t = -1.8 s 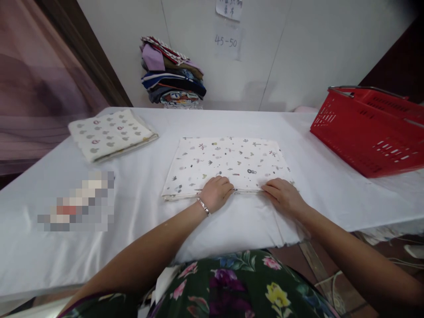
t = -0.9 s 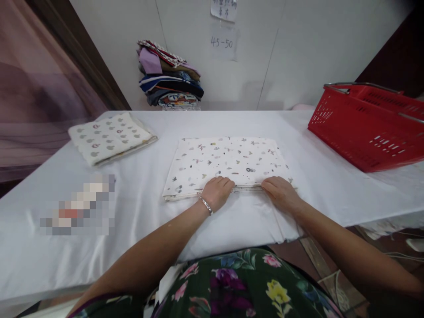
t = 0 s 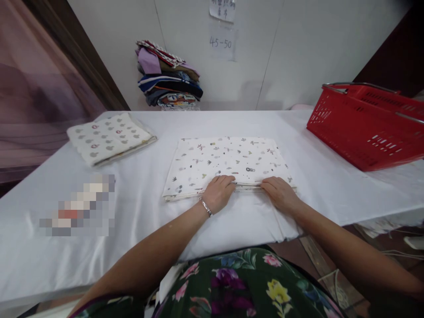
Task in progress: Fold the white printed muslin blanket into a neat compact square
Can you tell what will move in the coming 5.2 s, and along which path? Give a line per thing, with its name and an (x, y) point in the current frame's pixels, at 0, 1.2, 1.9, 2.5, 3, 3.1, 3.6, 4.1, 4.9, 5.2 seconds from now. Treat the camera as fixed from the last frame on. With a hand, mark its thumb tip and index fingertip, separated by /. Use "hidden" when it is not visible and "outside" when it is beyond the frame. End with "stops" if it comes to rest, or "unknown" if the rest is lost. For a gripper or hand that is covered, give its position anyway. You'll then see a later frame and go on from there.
left hand: (231, 188)/(233, 190) (233, 187)/(233, 189) (236, 191)/(238, 183) (241, 186)/(240, 183) (242, 185)/(241, 184) (242, 184)/(241, 184) (242, 184)/(241, 183) (242, 186)/(241, 184) (243, 184)/(244, 183) (242, 185)/(246, 183)
right hand: (264, 189)/(260, 189) (257, 187)/(252, 183) (253, 185)/(249, 183) (270, 187)/(265, 180) (282, 185)/(280, 188) (281, 186)/(278, 187) (279, 188)/(275, 189) (285, 192)/(281, 192) (271, 189)/(269, 189) (272, 191)/(269, 191)

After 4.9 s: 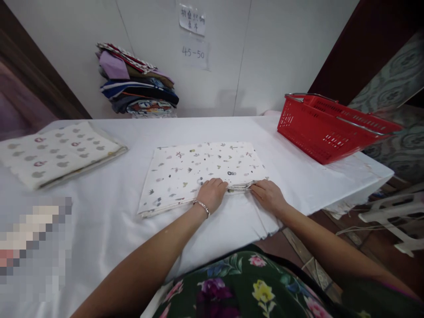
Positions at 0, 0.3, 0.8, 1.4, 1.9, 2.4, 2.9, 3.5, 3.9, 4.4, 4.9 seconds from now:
white printed muslin blanket: (203, 171) (205, 171) (204, 172) (203, 171) (202, 171) (202, 171) (201, 170) (200, 171) (201, 171) (212, 170) (210, 172)
left hand: (225, 189)/(227, 187) (225, 190)/(228, 187) (224, 191)/(229, 189) (224, 189)/(228, 188) (224, 191)/(228, 188) (224, 192)/(229, 189) (223, 192)/(229, 191) (224, 194)/(228, 193) (223, 195)/(228, 194) (221, 196)/(222, 196) (198, 187)/(194, 178)
right hand: (252, 190)/(250, 190) (253, 191)/(250, 192) (265, 191)/(261, 188) (276, 181)/(274, 185) (265, 180)/(272, 187) (265, 184)/(273, 186) (267, 180)/(273, 180) (265, 184)/(273, 184) (267, 183)/(274, 183) (272, 183)/(275, 184) (263, 179)/(260, 170)

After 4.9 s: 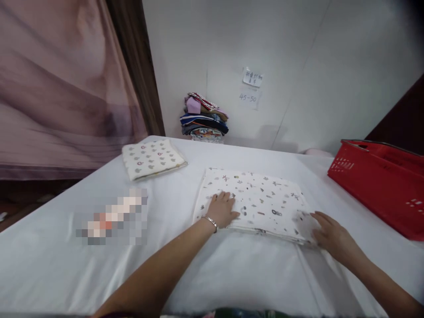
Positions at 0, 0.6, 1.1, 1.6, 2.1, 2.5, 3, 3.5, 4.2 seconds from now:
white printed muslin blanket: (252, 201) (253, 204) (248, 203) (249, 206) (250, 207) (251, 203) (247, 198) (247, 195) (249, 192)
left hand: (241, 213)/(237, 203) (230, 194)/(226, 190) (220, 183)/(215, 175) (213, 173)/(210, 168) (214, 168)/(209, 165) (215, 164)/(211, 165) (222, 168)/(219, 160) (231, 174)/(227, 167) (218, 188)/(214, 180)
right hand: (314, 228)/(309, 215) (284, 215)/(280, 202) (282, 189)/(283, 184) (295, 186)/(291, 179) (293, 180)/(288, 179) (289, 173)/(287, 170) (272, 169)/(271, 161) (255, 177)/(252, 170) (277, 189)/(275, 182)

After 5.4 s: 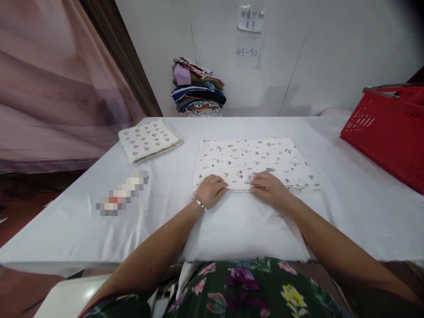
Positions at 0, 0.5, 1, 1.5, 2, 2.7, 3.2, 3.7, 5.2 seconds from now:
left hand: (227, 189)/(228, 187) (226, 186)/(227, 187) (225, 189)/(229, 190) (228, 189)/(229, 190) (225, 187)/(227, 190) (223, 187)/(224, 185) (219, 186)/(219, 188) (218, 186)/(218, 190) (213, 189)/(219, 189)
right hand: (253, 189)/(249, 187) (254, 186)/(253, 190) (252, 187)/(249, 188) (251, 190)/(247, 187) (248, 188)/(244, 189) (235, 186)/(234, 190) (236, 186)/(234, 190) (233, 191)/(233, 191) (233, 191)/(230, 192)

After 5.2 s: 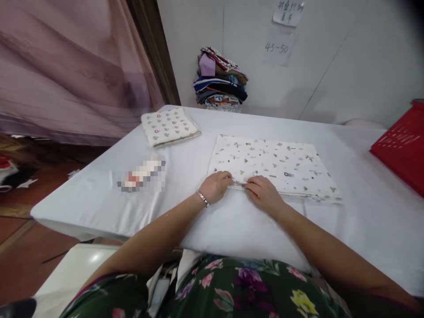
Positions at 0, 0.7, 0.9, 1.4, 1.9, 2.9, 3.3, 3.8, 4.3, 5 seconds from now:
left hand: (227, 184)/(233, 185) (231, 181)/(231, 183) (231, 180)/(231, 183) (223, 184)/(228, 180) (212, 184)/(223, 179) (225, 184)/(227, 185) (225, 183)/(226, 185) (209, 182)/(217, 177) (200, 179)/(206, 179) (209, 188)/(209, 184)

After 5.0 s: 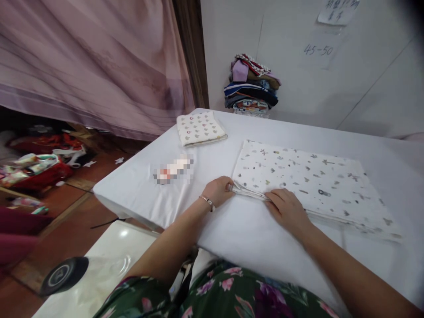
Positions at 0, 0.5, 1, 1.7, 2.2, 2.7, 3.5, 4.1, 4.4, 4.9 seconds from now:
white printed muslin blanket: (304, 180) (302, 181) (303, 180) (299, 179) (300, 179) (288, 173) (287, 175) stops
left hand: (232, 192)/(233, 188) (227, 188)/(230, 189) (225, 189)/(228, 189) (227, 190)/(229, 192) (228, 184)/(227, 192) (231, 183)/(227, 189) stops
right hand: (269, 202)/(265, 197) (268, 204)/(263, 197) (265, 199)/(262, 200) (236, 188)/(233, 190) (233, 190)/(232, 192) (265, 199)/(260, 195) (408, 231)/(398, 236) (388, 220)/(403, 233) (382, 223)/(406, 238) (381, 226)/(401, 237)

